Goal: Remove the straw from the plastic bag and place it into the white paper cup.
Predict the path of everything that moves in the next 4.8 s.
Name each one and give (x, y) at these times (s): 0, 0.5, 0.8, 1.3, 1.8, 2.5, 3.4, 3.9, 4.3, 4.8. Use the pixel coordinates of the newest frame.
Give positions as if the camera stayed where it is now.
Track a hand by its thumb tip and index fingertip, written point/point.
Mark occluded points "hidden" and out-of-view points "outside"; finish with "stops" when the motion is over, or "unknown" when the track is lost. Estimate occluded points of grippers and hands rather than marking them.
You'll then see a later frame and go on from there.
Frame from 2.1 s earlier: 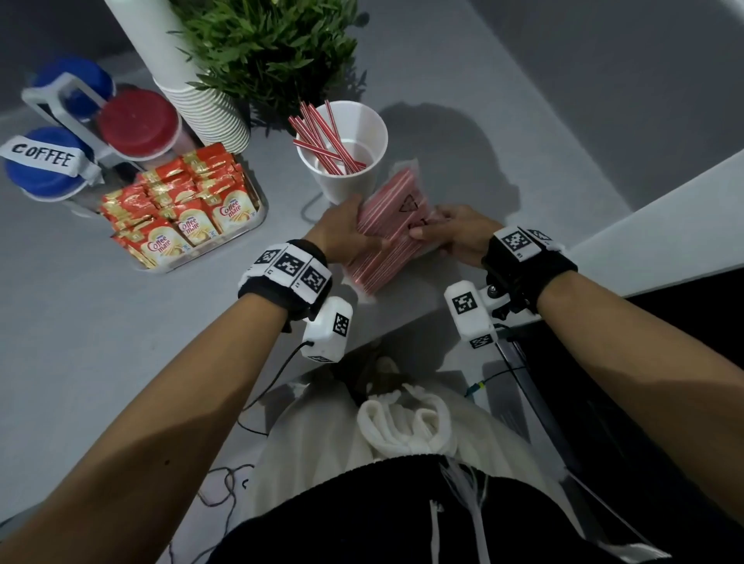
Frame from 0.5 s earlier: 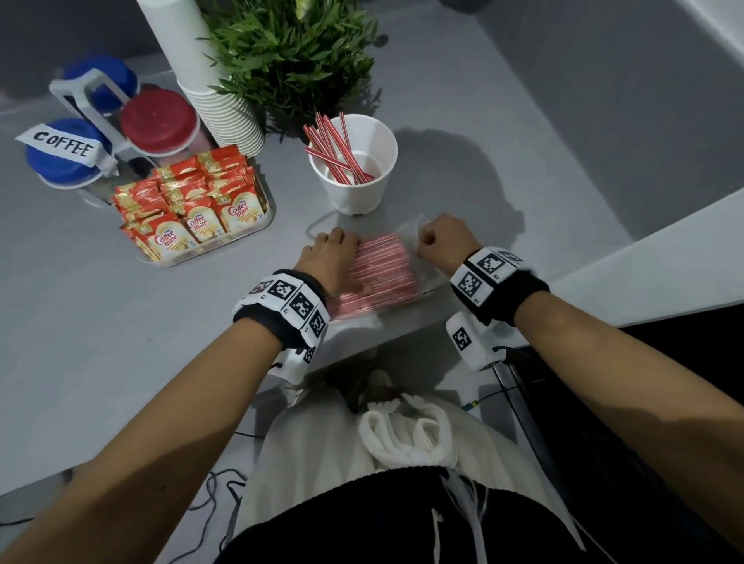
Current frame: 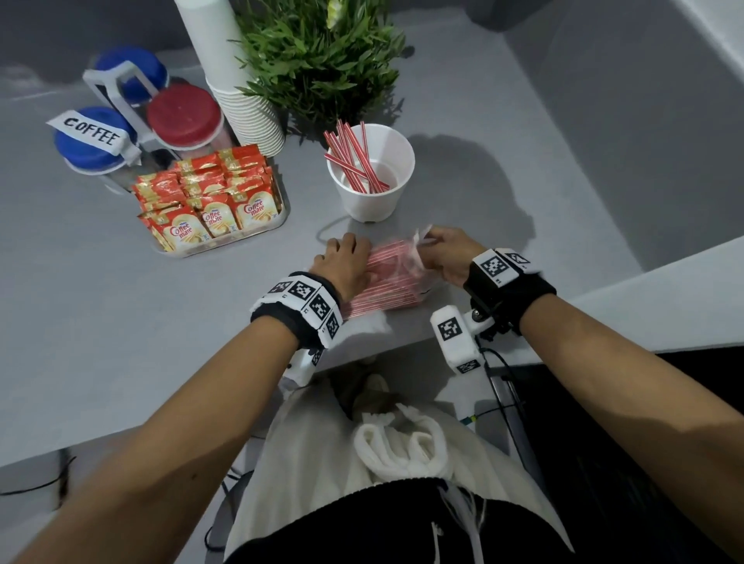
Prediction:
clear plastic bag of red straws: (387, 278) (388, 280) (387, 275) (398, 272) (399, 260) (394, 266) (375, 282) (376, 290) stops
bunch of red striped straws: hidden hidden hidden hidden (438, 226) (453, 217) (401, 238) (422, 134) (377, 103) (352, 145)
left hand: (378, 274)/(366, 247) (381, 274)/(365, 248) (370, 268)/(367, 248) (392, 265)/(385, 240) (396, 245)/(386, 228) (394, 266)/(384, 247) (362, 316)/(358, 267) (331, 160)/(336, 166) (344, 147)/(339, 140) (314, 125)/(323, 131)
right hand: (416, 262)/(406, 250) (401, 249)/(401, 249) (422, 240)/(423, 235) (417, 237)/(415, 241) (420, 223)/(431, 232) (450, 204)/(450, 197) (382, 235)/(386, 215) (382, 111)/(396, 144) (354, 94)/(360, 124) (333, 147)/(349, 151)

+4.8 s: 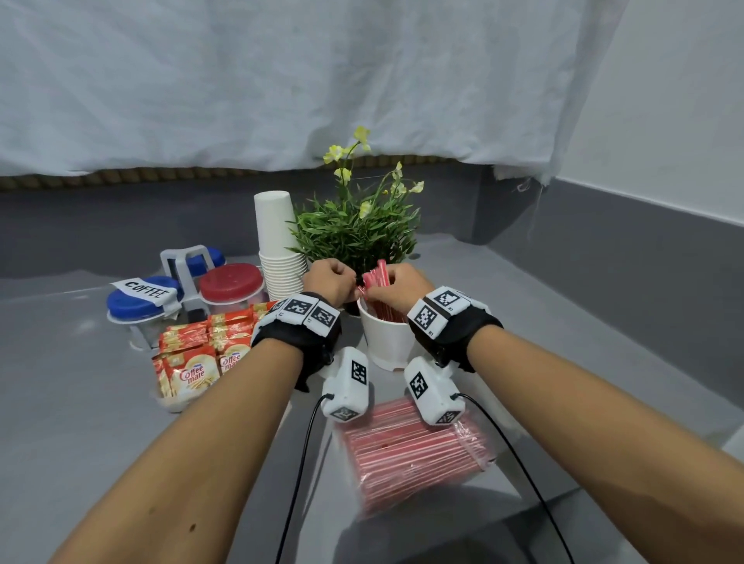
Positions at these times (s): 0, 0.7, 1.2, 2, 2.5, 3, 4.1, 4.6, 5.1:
clear plastic bag of red straws: (413, 451) (413, 451) (413, 451) (447, 429) (450, 438) (442, 445) (433, 451) (434, 448) (408, 463)
bunch of red striped straws: (380, 288) (374, 295) (383, 304) hidden hidden hidden hidden hidden hidden
bunch of red striped straws: hidden hidden hidden hidden hidden hidden (469, 391) (503, 353) (448, 368)
left hand: (344, 280)/(353, 280) (360, 265)/(366, 270) (365, 265)/(355, 259) (441, 421)/(420, 404) (429, 438)/(415, 409) (431, 435)/(415, 418) (430, 422)/(416, 410) (435, 434)/(414, 416) (415, 469)/(392, 398)
right hand: (362, 292)/(376, 297) (365, 308)/(371, 306) (388, 292)/(393, 280) (486, 387)/(484, 393) (477, 432)/(457, 429) (460, 415)/(446, 412) (455, 385)/(465, 390) (498, 332)/(484, 351) (426, 329)/(425, 345)

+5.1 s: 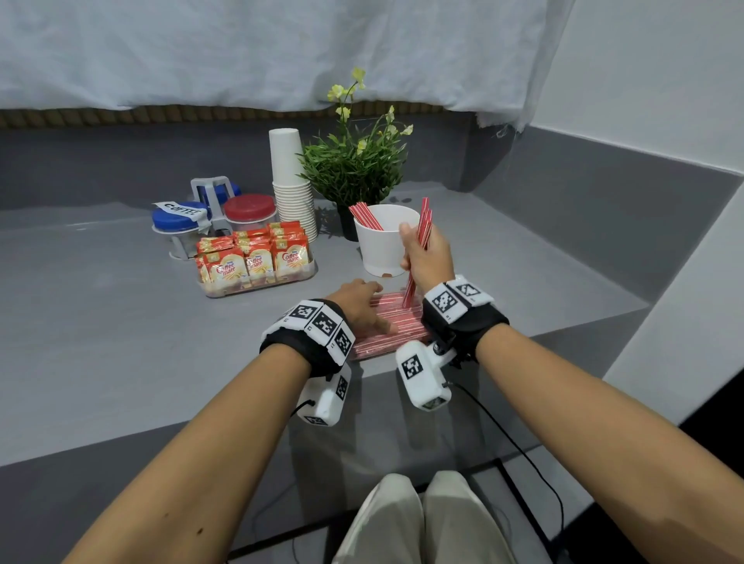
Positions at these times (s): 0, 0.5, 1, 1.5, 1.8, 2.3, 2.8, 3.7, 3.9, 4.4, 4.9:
bunch of red striped straws: (418, 250) (418, 230) (413, 161) (373, 203) (369, 212) (370, 217) hidden hidden hidden hidden hidden
left hand: (394, 326)/(380, 287) (389, 307)/(376, 289) (365, 192)/(365, 198) (353, 211)/(350, 208) (339, 188)/(350, 192) (356, 210)/(354, 198) (369, 209)/(363, 198) (422, 335)/(402, 307) (425, 339)/(404, 309) (421, 332)/(402, 310) (414, 334)/(396, 313)
right hand: (404, 222)/(402, 232) (395, 215)/(401, 250) (396, 156)/(392, 184) (356, 221)/(374, 233) (362, 219)/(374, 217) (378, 216)/(371, 222) (420, 207)/(409, 207) (438, 313)/(424, 298) (431, 318)/(420, 307) (440, 322)/(430, 322) (433, 319)/(431, 323)

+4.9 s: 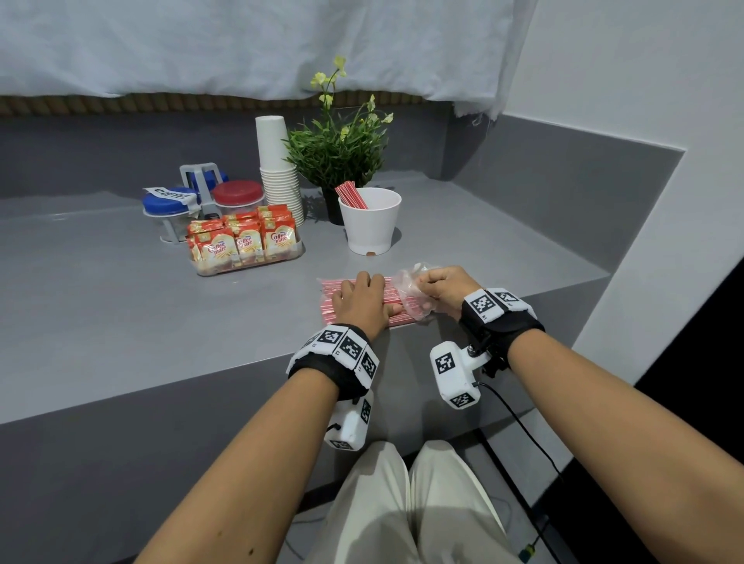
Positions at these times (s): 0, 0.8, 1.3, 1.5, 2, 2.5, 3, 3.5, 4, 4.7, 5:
bunch of red striped straws: hidden hidden hidden (425, 280) (433, 254) (454, 221) (444, 248) (439, 209) (397, 138) (353, 184) (355, 195)
left hand: (396, 301)/(379, 284) (388, 298)/(375, 285) (386, 299)/(374, 284) (386, 299)/(373, 284) (402, 291)/(389, 281) (400, 300)/(393, 285) (410, 304)/(397, 281) (400, 269)/(384, 247) (353, 178)/(340, 165) (326, 170)/(336, 190) (331, 158)/(341, 170)
right hand: (414, 289)/(411, 291) (407, 287)/(399, 280) (416, 283)/(420, 290) (430, 269)/(443, 271) (419, 245)/(426, 254) (438, 196)/(435, 222) (416, 231)/(426, 251) (411, 184)/(425, 217) (377, 111)/(380, 144) (339, 188)/(354, 199) (351, 175)/(358, 184)

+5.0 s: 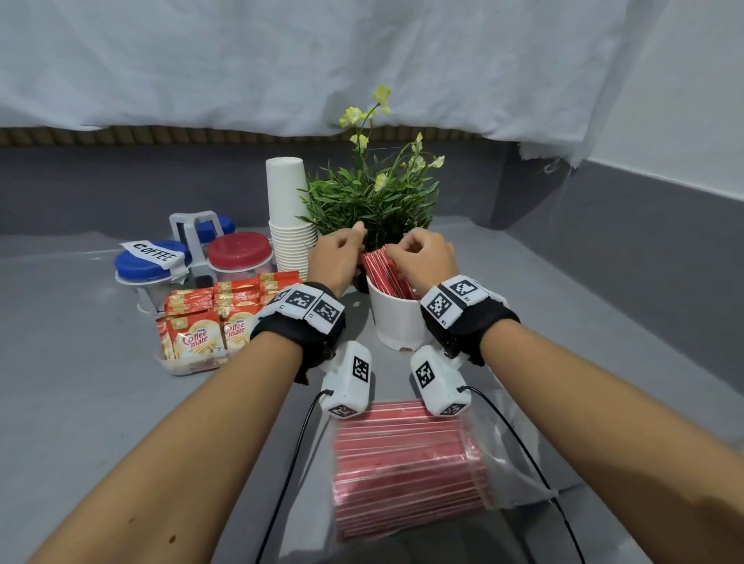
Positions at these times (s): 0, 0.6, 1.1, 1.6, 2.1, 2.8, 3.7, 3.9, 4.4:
clear plastic bag of red straws: (416, 470) (416, 470) (416, 470) (416, 470) (416, 470) (430, 461) (420, 464) stops
left hand: (360, 220)/(372, 235) (375, 244)/(379, 243) (374, 251)/(371, 230) (381, 267)/(371, 239) (407, 282)/(395, 247) (455, 508)/(431, 429) (439, 472)/(406, 426) (448, 476)/(403, 422) (443, 469)/(401, 428)
right hand: (385, 244)/(395, 257) (380, 293)/(378, 275) (388, 260)/(388, 260) (398, 273)/(388, 281) (475, 261)/(460, 272) (505, 427)/(495, 443) (476, 471)/(449, 456) (472, 464)/(451, 455) (476, 446)/(470, 448)

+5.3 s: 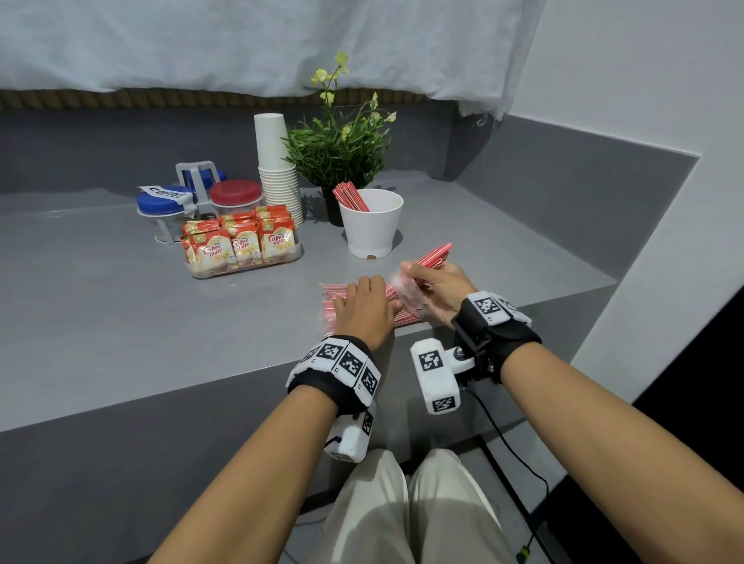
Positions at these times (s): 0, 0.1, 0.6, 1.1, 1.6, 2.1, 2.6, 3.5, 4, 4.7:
bunch of red striped straws: (421, 267) (419, 266) (438, 240) (445, 221) (451, 204) (494, 207) (461, 229) (445, 258) (440, 171) (370, 179)
left hand: (397, 297)/(382, 290) (393, 294)/(379, 290) (397, 299)/(379, 291) (406, 312)/(390, 279) (418, 280)/(414, 277) (410, 277)/(407, 283) (417, 293)/(407, 280) (423, 307)/(407, 283) (398, 193)/(386, 196) (351, 199)/(332, 182)
right hand: (403, 264)/(412, 274) (402, 263)/(409, 275) (424, 232)/(422, 241) (424, 200)/(435, 212) (428, 186)/(439, 196) (471, 184)/(483, 194) (438, 202)/(441, 221) (420, 243)/(429, 257) (417, 151)/(420, 172) (354, 185)/(369, 189)

